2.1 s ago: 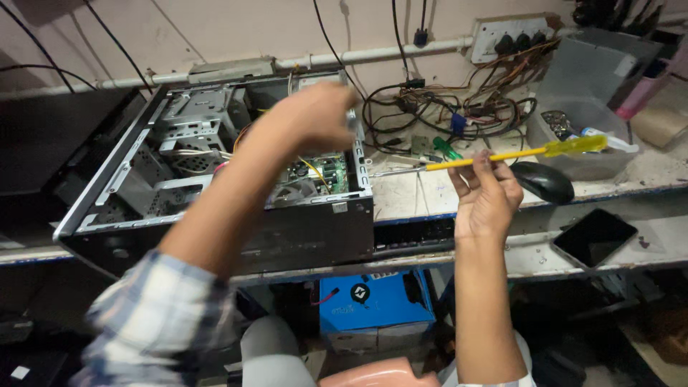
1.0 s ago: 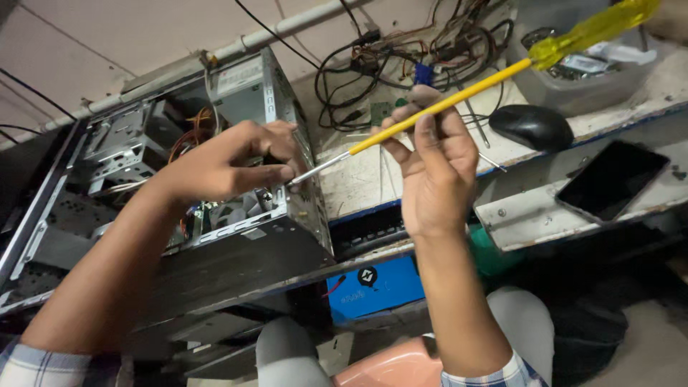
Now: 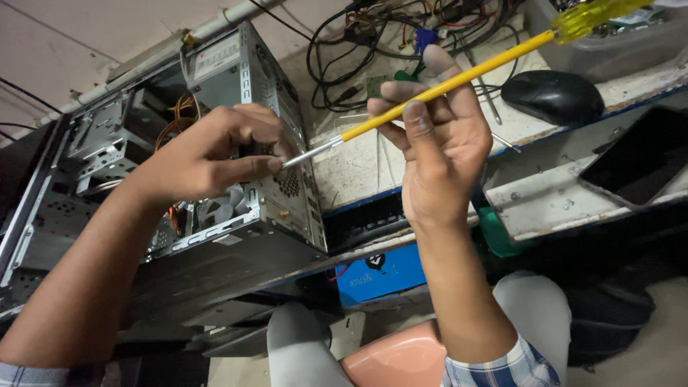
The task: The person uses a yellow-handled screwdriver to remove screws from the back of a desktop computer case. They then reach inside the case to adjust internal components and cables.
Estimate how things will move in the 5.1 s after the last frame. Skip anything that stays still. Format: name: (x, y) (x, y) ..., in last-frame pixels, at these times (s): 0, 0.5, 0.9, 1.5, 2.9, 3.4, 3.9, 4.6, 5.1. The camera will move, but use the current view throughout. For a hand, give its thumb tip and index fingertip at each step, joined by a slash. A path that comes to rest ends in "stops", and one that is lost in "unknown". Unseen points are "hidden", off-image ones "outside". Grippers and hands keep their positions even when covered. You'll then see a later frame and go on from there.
yellow-handled screwdriver: (478, 71) (471, 71) (457, 53) (473, 65) (469, 67) (475, 70) (474, 76) (476, 74) (479, 88)
left hand: (280, 169)/(289, 164) (277, 161)/(290, 158) (273, 161)/(284, 147) (283, 165)/(281, 167) (236, 200)/(288, 160) (254, 216)/(283, 159) (263, 212)/(285, 158) stops
right hand: (412, 102)/(432, 55) (406, 103)/(420, 70) (406, 84)/(412, 64) (421, 91)/(419, 71) (412, 104)/(416, 61) (416, 92)/(424, 81) (420, 106)/(423, 71) (409, 97)/(414, 77) (410, 106)/(409, 94)

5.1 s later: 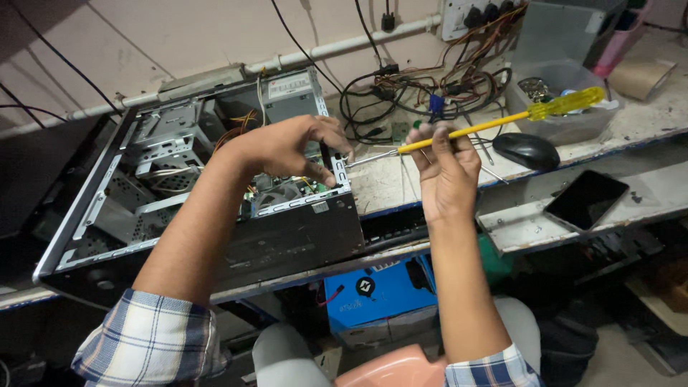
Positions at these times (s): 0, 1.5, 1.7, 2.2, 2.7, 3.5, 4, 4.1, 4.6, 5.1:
left hand: (334, 190)/(353, 157) (332, 191)/(353, 156) (329, 191)/(351, 157) (330, 192)/(352, 156) (329, 193)/(349, 159) (327, 192)/(348, 159) (329, 193)/(349, 158) (330, 193)/(349, 157) (339, 168)/(355, 152) (385, 165)/(362, 168)
right hand: (441, 132)/(439, 126) (424, 141)/(430, 131) (425, 140)/(429, 136) (422, 138)/(423, 120) (416, 139)/(416, 120) (415, 140)/(419, 135) (406, 152)/(414, 132) (407, 151)/(416, 137) (407, 145)/(412, 139) (443, 140)/(432, 121)

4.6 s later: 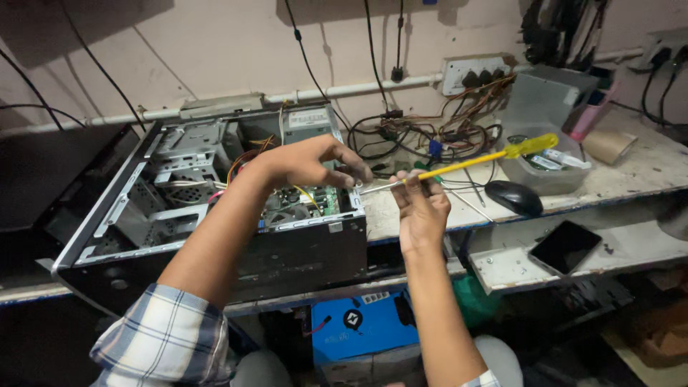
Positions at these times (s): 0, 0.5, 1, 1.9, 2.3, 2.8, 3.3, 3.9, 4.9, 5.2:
yellow-handled screwdriver: (468, 163) (473, 167) (466, 175) (476, 176) (473, 175) (470, 179) (477, 176) (473, 171) (456, 190) (452, 192)
left hand: (355, 193)/(369, 181) (394, 195)/(372, 196) (390, 197)/(367, 198) (391, 192)/(374, 197) (389, 193)/(373, 196) (391, 193)/(375, 188) (389, 190)/(374, 189) (389, 189)/(373, 192) (384, 195)/(366, 199) (381, 199)/(363, 198)
right hand: (412, 180)/(416, 176) (444, 178)/(435, 161) (562, 162)/(567, 142) (573, 163)/(563, 157) (576, 160)/(563, 146) (565, 168)/(558, 153) (568, 170)/(568, 152) (559, 163)/(579, 143) (535, 245)/(601, 255) (534, 245)/(615, 247)

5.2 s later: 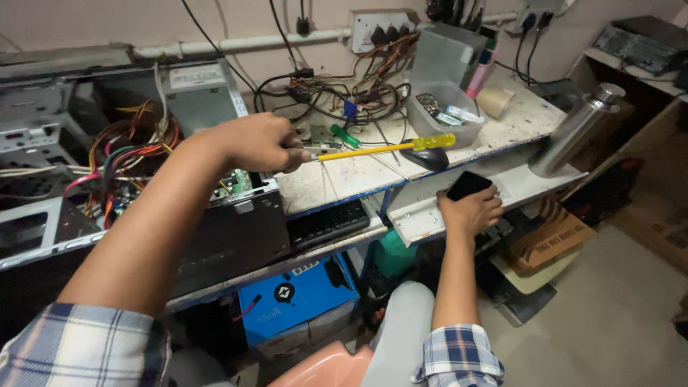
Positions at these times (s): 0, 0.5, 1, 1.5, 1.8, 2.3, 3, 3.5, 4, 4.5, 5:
yellow-handled screwdriver: (374, 149) (372, 152) (375, 155) (335, 145) (341, 163) (345, 162) (338, 167) (339, 174) (342, 174) stops
left hand: (302, 161)/(281, 162) (305, 158)/(283, 154) (307, 162)/(287, 162) (299, 151)/(285, 150) (289, 125)/(276, 116) (39, 158)/(5, 130) (40, 198)/(22, 195) (47, 202)/(31, 194) (30, 201)/(5, 198) outside outside
right hand: (440, 194)/(499, 189) (442, 193)/(487, 185) (397, 182)/(415, 166) (347, 121)/(347, 141) (333, 125)/(333, 144) (332, 130)/(340, 145) (327, 142)/(338, 160) (324, 149)/(331, 163) (327, 150)/(333, 165) (328, 150)/(337, 167) (325, 150)/(327, 164)

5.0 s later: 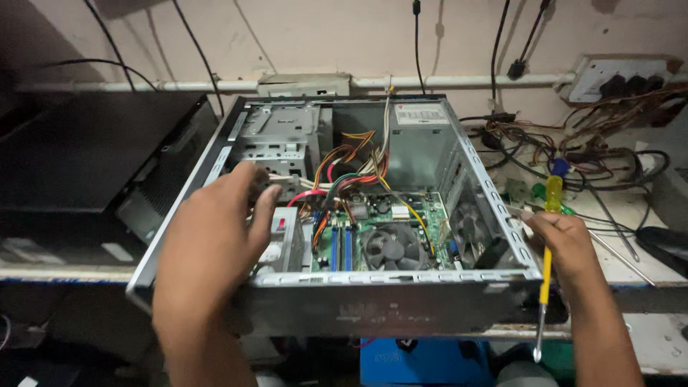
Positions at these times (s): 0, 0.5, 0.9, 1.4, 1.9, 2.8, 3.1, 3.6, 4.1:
yellow-handled screwdriver: (548, 258) (556, 236) (551, 228) (550, 222) (554, 263) (552, 264) (551, 254) (575, 258) (605, 195)
left hand: (275, 191)/(255, 185) (272, 206)/(263, 199) (262, 213)/(254, 207) (276, 194)/(261, 195) (273, 209)/(265, 200) (270, 214)/(268, 203) (271, 215)/(267, 201) (272, 211)/(263, 193) (274, 206)/(263, 193)
right hand: (528, 217)/(526, 232) (533, 232)/(522, 238) (526, 250)/(527, 245) (529, 216)/(531, 235) (542, 201)/(533, 229) (542, 203)/(532, 229) (550, 203)/(544, 220) (565, 205)/(563, 195) (604, 200)/(600, 168)

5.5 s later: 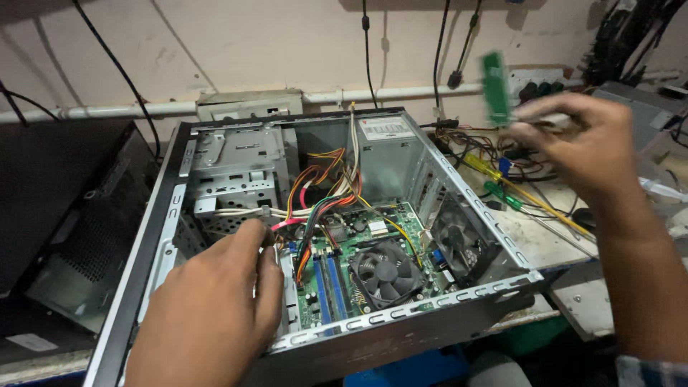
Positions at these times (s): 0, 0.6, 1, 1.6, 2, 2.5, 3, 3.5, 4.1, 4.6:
green expansion card: (496, 88) (397, 190) (396, 177) (392, 178) (393, 186) (397, 194) (387, 184) (391, 205) (399, 202) (398, 206)
bundle of multicolored power cables: (328, 203) (328, 203) (340, 197) (334, 196) (331, 195) (332, 186) (328, 187) (328, 183) (326, 188) (321, 195)
left hand: (270, 254)/(257, 250) (290, 269)/(282, 248) (378, 249)/(375, 229) (395, 240)/(399, 192) (387, 235)/(398, 196) (363, 239)/(367, 229) (351, 242)/(346, 237) (350, 241)/(340, 239) (377, 212)/(366, 203) (371, 209)/(366, 209)
right hand: (513, 128)/(517, 119) (421, 173)/(411, 157) (424, 157)/(422, 141) (417, 166)/(417, 149) (427, 175)/(424, 166) (434, 174)/(426, 170) (414, 156)/(422, 157) (422, 176)/(423, 166) (420, 176)/(422, 168) (447, 144)/(447, 146)

